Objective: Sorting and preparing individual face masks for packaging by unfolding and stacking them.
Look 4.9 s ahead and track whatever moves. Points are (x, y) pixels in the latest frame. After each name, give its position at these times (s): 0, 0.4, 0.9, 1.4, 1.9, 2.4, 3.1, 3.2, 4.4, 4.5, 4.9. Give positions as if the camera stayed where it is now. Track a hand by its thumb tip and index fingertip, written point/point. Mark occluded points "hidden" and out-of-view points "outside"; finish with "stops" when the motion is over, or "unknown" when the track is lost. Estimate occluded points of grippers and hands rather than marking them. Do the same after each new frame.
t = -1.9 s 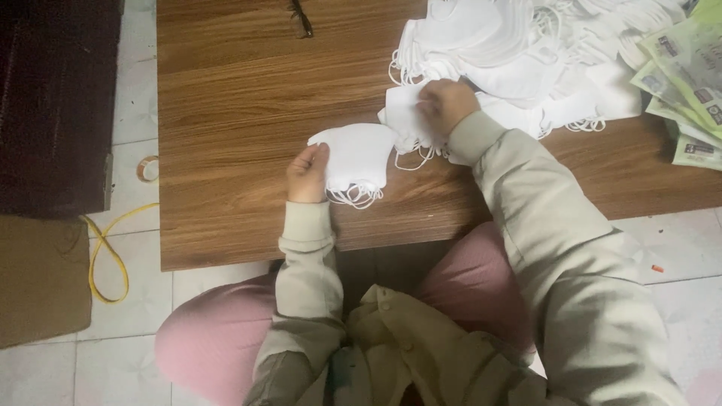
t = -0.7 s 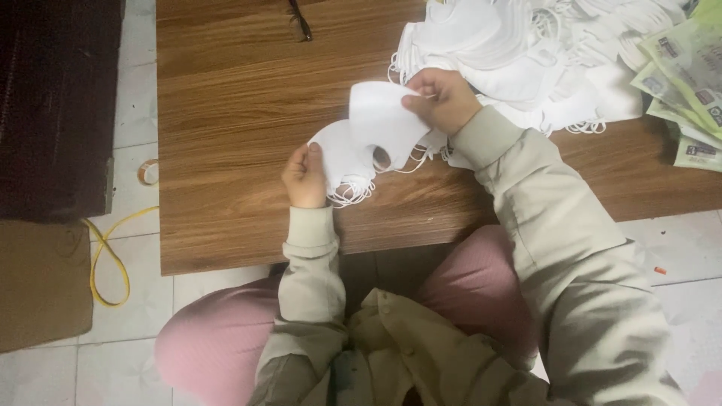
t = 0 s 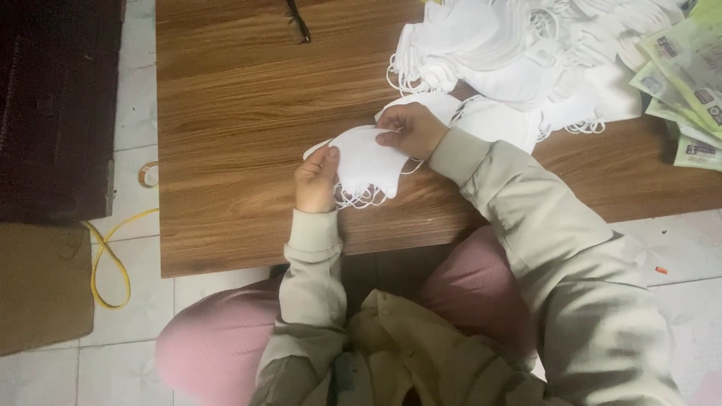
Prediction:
stack of white face masks: (357, 165) (342, 163) (339, 161) (338, 165) (354, 166) (349, 163) (347, 164) (346, 164) (352, 160) (351, 162) (343, 160)
white face mask: (368, 157) (332, 144) (338, 153) hidden hidden hidden hidden hidden hidden hidden hidden
white face mask: (429, 108) (429, 108) (401, 121) (365, 139) (359, 160) (348, 157) (349, 157) (349, 157) hidden hidden hidden
white face mask: hidden hidden hidden hidden (410, 117) (410, 117) (402, 125) (402, 125) (352, 152) (350, 155) (341, 154)
left hand: (331, 151)/(335, 146) (286, 147)/(291, 140) (297, 149)/(298, 143) (308, 148)/(310, 142) (322, 151)/(326, 144) (313, 148)/(314, 142) (311, 151)/(313, 145) (311, 151)/(313, 145) (311, 145)/(315, 138) (314, 145)/(317, 138) (311, 148)/(311, 140)
right hand: (379, 141)/(377, 132) (418, 118)/(419, 93) (422, 112)/(422, 91) (385, 122)/(386, 112) (372, 143)/(370, 132) (409, 127)/(412, 95) (407, 134)/(415, 92) (409, 135)/(414, 93) (374, 143)/(376, 130) (373, 147)/(376, 134) (409, 119)/(410, 113)

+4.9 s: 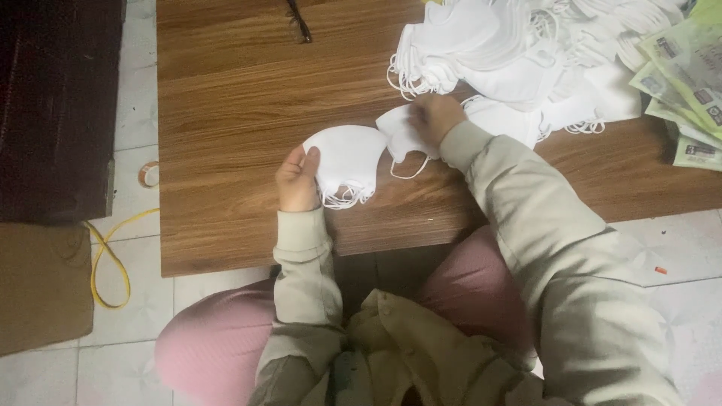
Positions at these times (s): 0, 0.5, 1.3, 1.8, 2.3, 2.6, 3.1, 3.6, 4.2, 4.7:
stack of white face masks: (345, 161) (345, 164) (353, 165) (358, 165) (352, 164) (350, 166) (355, 170) (358, 170) (354, 172) (350, 174)
white face mask: (403, 130) (403, 131) (352, 154) (352, 159) (346, 156) (341, 157) hidden hidden hidden hidden
white face mask: hidden hidden hidden (403, 113) (408, 126) (405, 121) (364, 155) (358, 164) (283, 142) (277, 145)
left hand: (313, 149)/(313, 141) (313, 152)/(312, 144) (320, 151)/(320, 143) (326, 151)/(326, 142) (318, 150)/(318, 144) (319, 153)/(319, 147) (321, 151)/(323, 142) (335, 151)/(332, 147) (252, 154)/(252, 150) (250, 154)/(255, 152)
right hand: (411, 120)/(412, 115) (419, 130)/(420, 103) (387, 135)/(387, 129) (387, 129)/(385, 128) (419, 132)/(428, 103) (424, 111)/(427, 100) (379, 137)/(382, 128) (397, 112)/(398, 115) (439, 100)/(433, 94) (351, 187)/(363, 134)

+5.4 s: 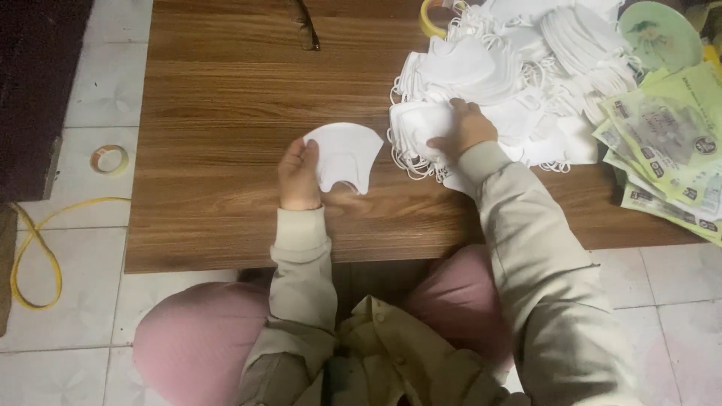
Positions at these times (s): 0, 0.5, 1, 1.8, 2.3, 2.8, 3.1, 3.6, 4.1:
white face mask: hidden (420, 128) (422, 129) (381, 161) (356, 155) (357, 158) (356, 158) (353, 157) hidden
white face mask: hidden hidden hidden hidden (417, 128) (416, 129) (417, 129) (420, 125) (383, 158)
stack of white face masks: hidden hidden hidden (368, 164) (356, 159) (357, 160) (356, 161) (353, 160) (357, 163)
left hand: (309, 140)/(313, 135) (326, 144)/(333, 141) (325, 143)/(329, 140) (341, 144)/(350, 142) (323, 143)/(330, 139) (328, 144)/(335, 140) (328, 144)/(335, 142) (324, 143)/(330, 141) (332, 145)/(338, 141)
right hand: (432, 144)/(453, 103) (438, 143)/(448, 104) (441, 121)/(443, 111) (393, 144)/(395, 139) (433, 131)/(441, 111) (431, 138)/(441, 121) (430, 139)/(442, 120) (434, 120)/(440, 109) (388, 147)/(395, 147)

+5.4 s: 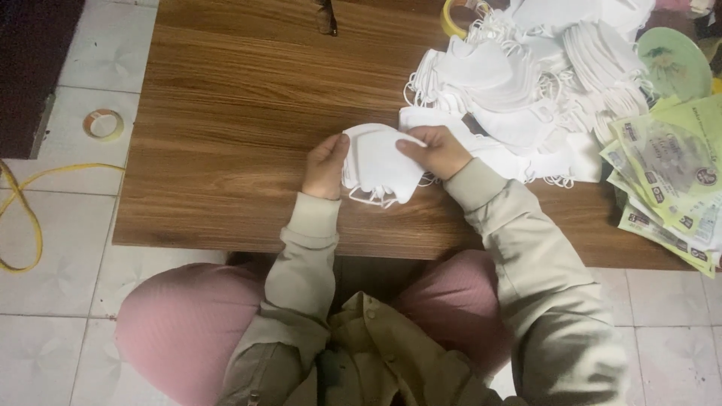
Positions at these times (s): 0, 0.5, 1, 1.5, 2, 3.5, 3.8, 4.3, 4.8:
white face mask: hidden hidden hidden (425, 133) (425, 133) (384, 154) (374, 162) (370, 161) (367, 160)
left hand: (343, 138)/(350, 134) (357, 141)/(359, 139) (365, 150)/(354, 114) (357, 156)/(364, 143) (359, 156)/(365, 143) (357, 141)/(355, 142) (353, 144)/(355, 145) (352, 144)/(354, 147) (344, 140)/(348, 144)
right hand: (399, 145)/(397, 148) (392, 142)/(392, 149) (381, 162)/(389, 152) (442, 145)/(452, 121) (443, 144)/(453, 122) (401, 147)/(404, 141) (397, 145)/(402, 143) (423, 147)/(437, 121) (444, 116)/(447, 111)

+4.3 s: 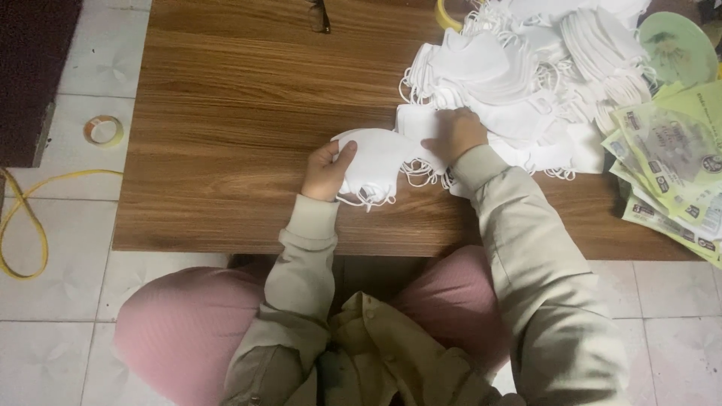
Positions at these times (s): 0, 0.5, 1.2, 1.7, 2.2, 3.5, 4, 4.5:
white face mask: (421, 131) (431, 124) (404, 155) (385, 164) (375, 163) (357, 154) hidden hidden
white face mask: hidden hidden hidden hidden (412, 117) (423, 120) (390, 161) (379, 165)
left hand: (352, 142)/(354, 145) (344, 139)/(348, 142) (349, 135)/(355, 141) (354, 138)/(366, 147) (355, 142)/(359, 146) (336, 137)/(341, 140) (354, 141)/(359, 145) (361, 147)/(361, 151)
right hand: (425, 142)/(439, 115) (446, 111)/(449, 105) (410, 131)/(413, 128) (395, 143)/(397, 139) (406, 131)/(406, 128) (444, 110)/(448, 99) (405, 145)/(406, 137) (393, 151)/(396, 143)

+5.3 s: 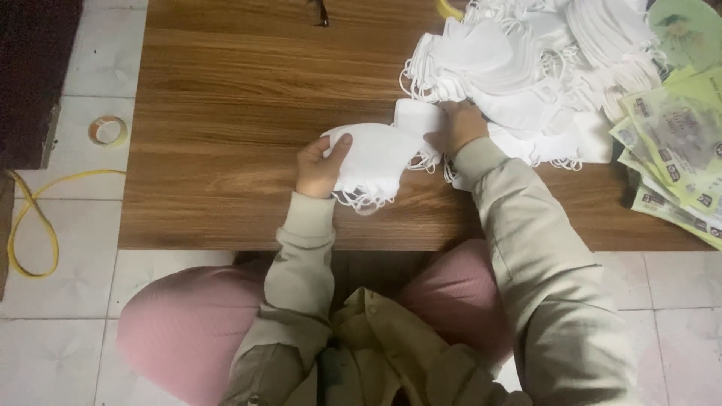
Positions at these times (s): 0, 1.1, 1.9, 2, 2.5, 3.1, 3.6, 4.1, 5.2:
white face mask: (417, 122) (402, 149) (376, 158) (376, 158) (369, 155) hidden hidden hidden hidden
white face mask: hidden hidden (418, 126) (418, 127) (426, 120) (394, 142) (376, 150) (360, 144) hidden
white face mask: hidden hidden hidden hidden hidden hidden (408, 114) (417, 130) (385, 150)
stack of white face masks: (369, 162) (360, 160) (373, 163) (373, 164) (367, 160) (360, 157) (372, 157) (359, 150) (355, 156)
left hand: (350, 133)/(348, 136) (349, 136)/(351, 142) (355, 141)/(355, 144) (354, 140)/(354, 144) (350, 139)/(349, 140) (341, 132)/(345, 130) (352, 135)/(354, 133) (329, 130)/(330, 127) (335, 132)/(338, 130)
right hand: (430, 136)/(442, 107) (414, 132)/(418, 130) (432, 133)/(446, 108) (432, 138)/(445, 110) (448, 105)/(450, 94) (415, 124)/(419, 119) (406, 127)/(407, 126) (434, 138)/(447, 113) (409, 130)/(409, 127)

